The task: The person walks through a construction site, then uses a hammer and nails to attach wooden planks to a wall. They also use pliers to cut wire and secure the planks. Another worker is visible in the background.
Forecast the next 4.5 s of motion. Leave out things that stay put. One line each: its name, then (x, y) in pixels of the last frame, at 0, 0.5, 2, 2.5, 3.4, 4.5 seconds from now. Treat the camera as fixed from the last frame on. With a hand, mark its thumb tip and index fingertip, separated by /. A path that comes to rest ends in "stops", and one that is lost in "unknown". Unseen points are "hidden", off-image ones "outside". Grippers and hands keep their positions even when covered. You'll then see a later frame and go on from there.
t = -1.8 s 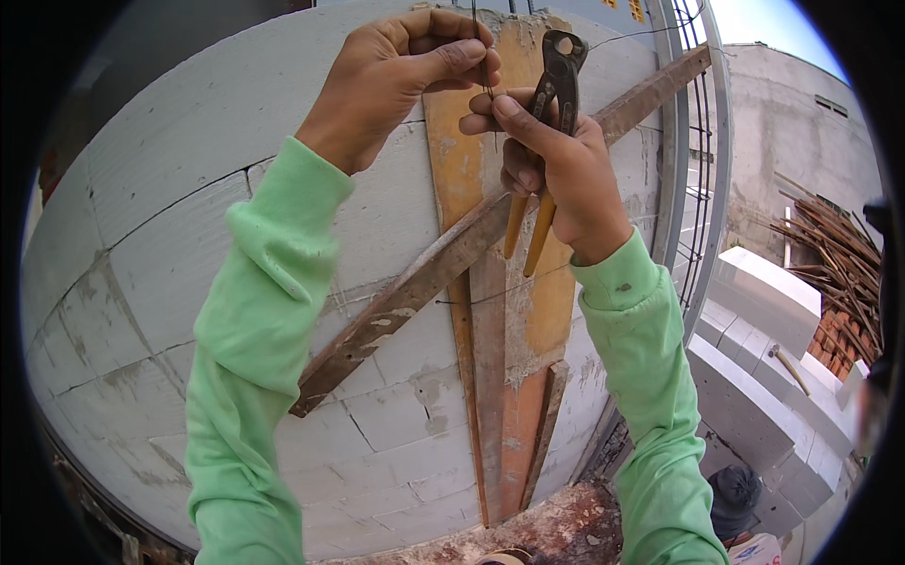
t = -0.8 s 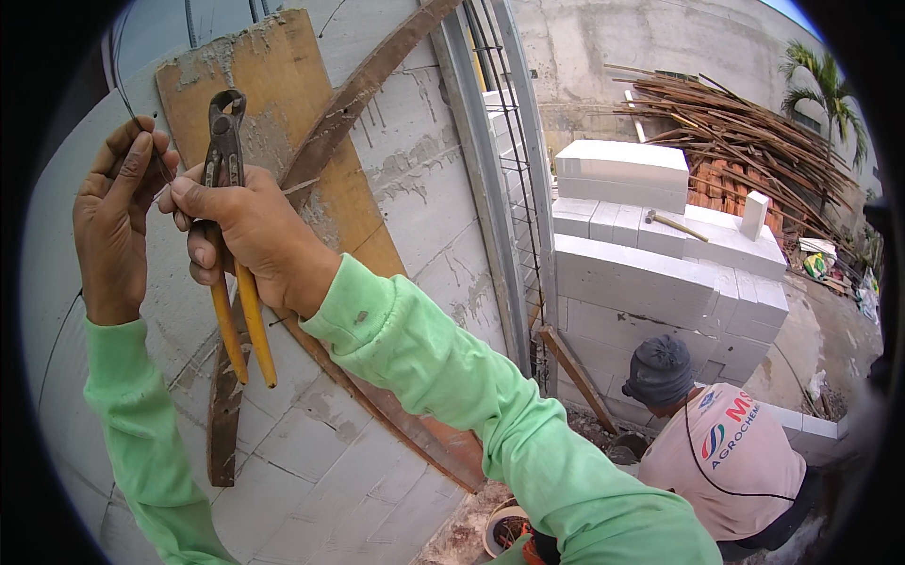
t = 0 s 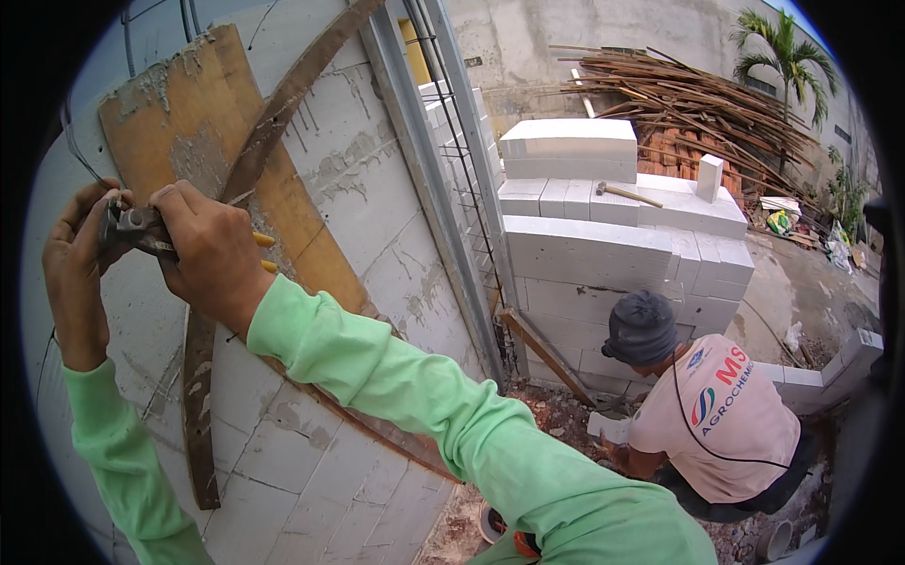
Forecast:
yellow-handled pliers: (170, 237) (203, 197) (193, 238) (222, 250) (230, 326) (219, 290)
length of tie wire: (88, 169) (129, 189) (131, 213) (135, 201) (160, 229) (120, 229)
left hand: (106, 195)/(115, 184) (125, 190)/(135, 190) (130, 203)/(139, 203) (139, 205)/(151, 202) (155, 223)/(167, 218) (122, 231)/(128, 226)
right hand: (167, 239)/(160, 207) (187, 220)/(183, 199) (172, 253)/(161, 219) (177, 228)/(182, 218) (193, 239)/(184, 270) (175, 296)/(184, 269)

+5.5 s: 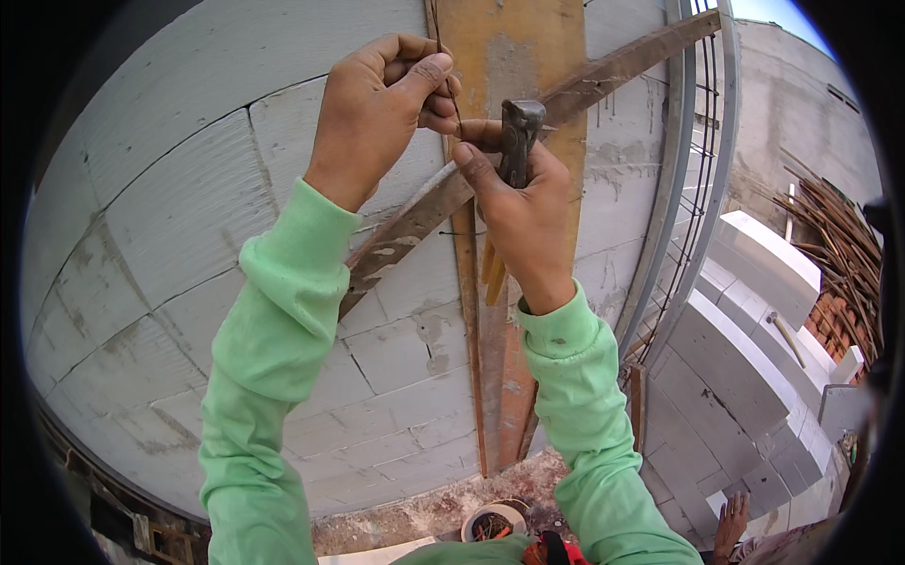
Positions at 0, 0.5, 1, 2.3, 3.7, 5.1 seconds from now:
yellow-handled pliers: (511, 177) (504, 174) (523, 210) (534, 411) (640, 306) (665, 228)
length of tie wire: (443, 64) (450, 52) outside outside outside outside
left hand: (452, 60)/(453, 61) (464, 76)/(461, 67) outside outside outside outside
right hand: (469, 143)/(467, 139) (457, 148)/(454, 141) (477, 183)/(481, 195) (511, 392)/(512, 400) (638, 274)/(638, 273) (661, 229)/(664, 225)

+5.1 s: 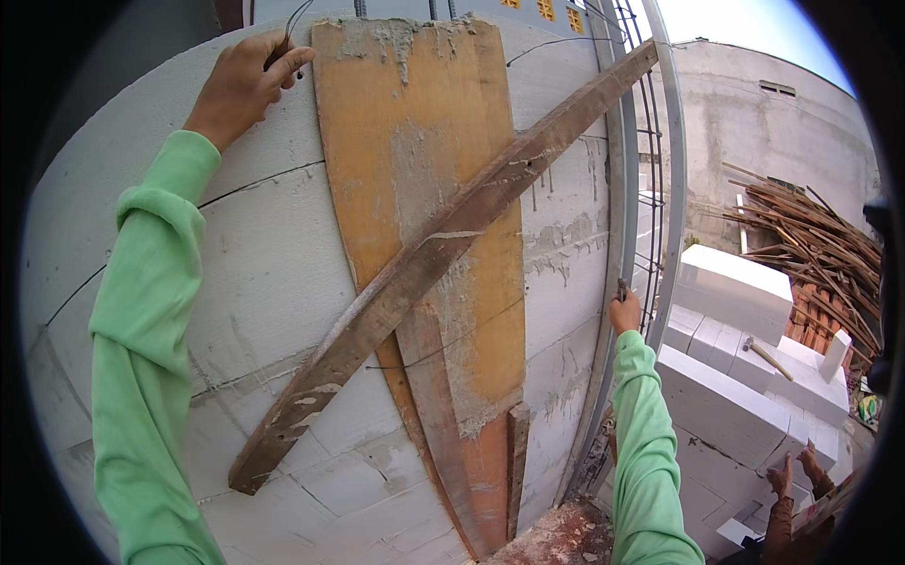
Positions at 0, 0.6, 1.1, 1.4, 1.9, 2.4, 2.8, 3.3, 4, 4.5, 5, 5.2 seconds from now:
yellow-handled pliers: (622, 294) (641, 257) (688, 272) (711, 287) (726, 258) (658, 143) (590, 48) (575, 30) (541, 42) (610, 191) outside outside
length of tie wire: (297, 17) (320, 25) (334, 25) (398, 32) (395, 27) (405, 17) (434, 24) (434, 19) (426, 32) hidden hidden hidden
left hand: (315, 51)/(287, 74) (316, 58)/(288, 62) (312, 53)/(295, 54) (314, 67)/(298, 66) (317, 61)/(300, 63) (330, 52)/(323, 46) (329, 66)/(324, 53) (333, 41)/(329, 42) (322, 56)/(318, 51) unknown
right hand: (618, 296)/(621, 290) (617, 214)/(612, 210) (653, 220)/(644, 206) (684, 237)/(672, 218) (692, 203)/(686, 187) (618, 97)/(622, 88) (566, 39)/(576, 28) (561, 30)/(572, 34) (529, 47)/(539, 48) (562, 75)/(573, 64) (525, 562)/outside outside

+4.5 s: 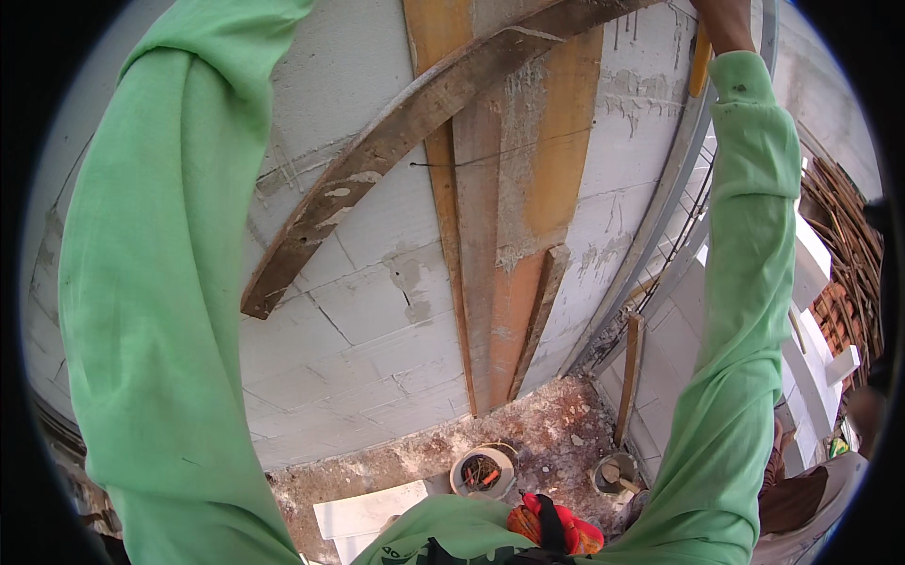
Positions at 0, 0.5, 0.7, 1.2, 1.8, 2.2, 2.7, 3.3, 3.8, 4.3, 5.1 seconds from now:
yellow-handled pliers: (700, 56) (527, 464) (493, 507) (506, 514) (513, 509) (512, 514) (513, 512) (530, 497) (453, 489) (383, 473) outside
right hand: outside (525, 426)/(524, 430) (491, 484)/(491, 485) (514, 489)/(513, 491) (520, 486)/(518, 488) (520, 490)/(519, 492) (525, 489)/(523, 490) (524, 479)/(524, 483) (497, 452)/(505, 445) (396, 480)/(402, 468) outside

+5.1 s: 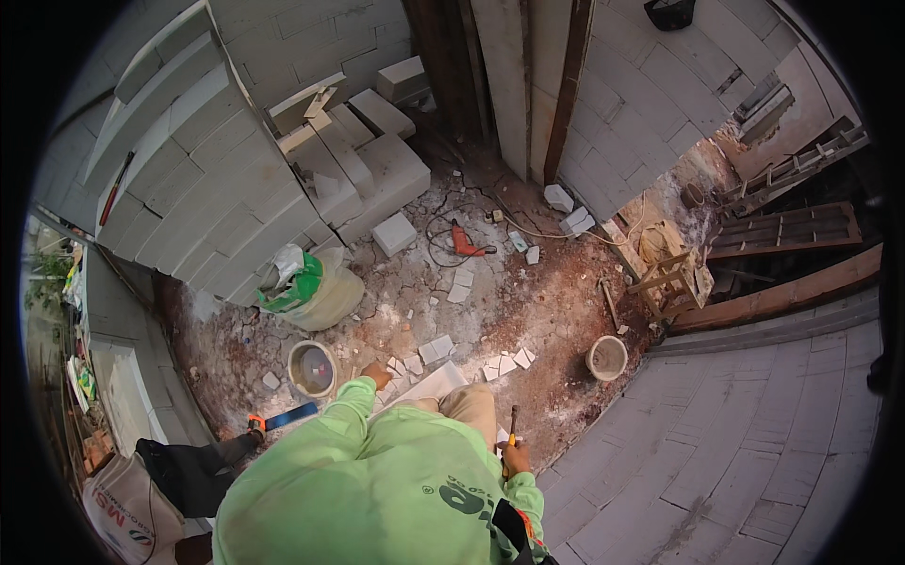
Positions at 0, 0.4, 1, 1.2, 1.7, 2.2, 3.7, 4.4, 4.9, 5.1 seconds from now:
yellow-handled pliers: (512, 435) (523, 379) (472, 298) (421, 280) (444, 265) (558, 262) (587, 312) (585, 290) (649, 318) (650, 334)
claw hammer with wooden handle: (609, 304) (609, 304) (609, 304) (609, 304) (609, 304) (609, 304) (604, 307) (600, 288) (650, 309) (631, 333)
left hand: (391, 377)/(384, 380) (397, 358)/(394, 367) (421, 302)/(429, 317) (419, 253)/(430, 272) (453, 244)/(447, 249) (576, 251)/(571, 255) (602, 304)/(595, 307) (605, 289)/(597, 291) (646, 317)/(641, 315) (645, 331)/(642, 323)
right hand: (497, 443)/(500, 446) (518, 397)/(522, 396) (469, 308)/(473, 312) (410, 283)/(415, 287) (524, 344)/(519, 351) (574, 363)/(569, 365) (583, 362)/(581, 369) (602, 351)/(601, 350) (648, 325)/(647, 324) (630, 348)/(629, 346)

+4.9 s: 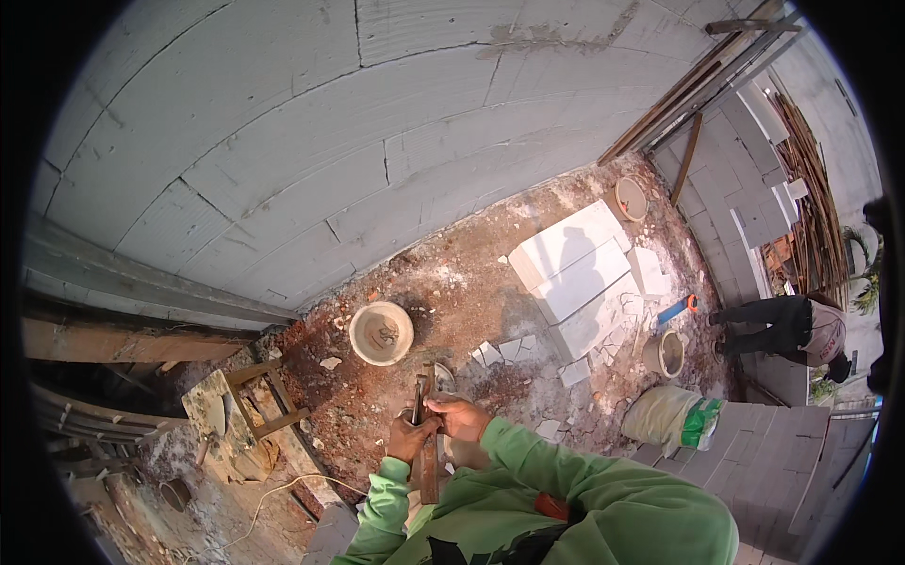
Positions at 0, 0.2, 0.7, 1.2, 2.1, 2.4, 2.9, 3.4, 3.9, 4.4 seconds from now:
yellow-handled pliers: (417, 412) (457, 392) (586, 316) (696, 247) (716, 132) (707, 123) (707, 92) (703, 87) (712, 79) (725, 62)
claw hammer with wooden handle: (428, 431) (494, 399) (636, 376) (715, 284) (769, 203) (759, 193) (752, 153) (732, 141) (724, 112) (745, 79)
left hand: (436, 417)/(432, 418) (477, 400)/(469, 412) (603, 314)/(594, 323) (710, 259)/(702, 261) (724, 138)/(720, 140) (712, 125)/(709, 126) (710, 87)/(704, 84) (703, 82)/(698, 82) (710, 76)/(707, 76) (722, 58)/(723, 54)
right hand: (430, 403)/(423, 403) (494, 374)/(491, 377) (625, 352)/(625, 358) (707, 270)/(706, 272) (764, 197)/(758, 196) (756, 190)/(750, 190) (751, 154)/(745, 152) (739, 149)/(738, 150) (726, 117)/(725, 118) (747, 84)/(741, 86)

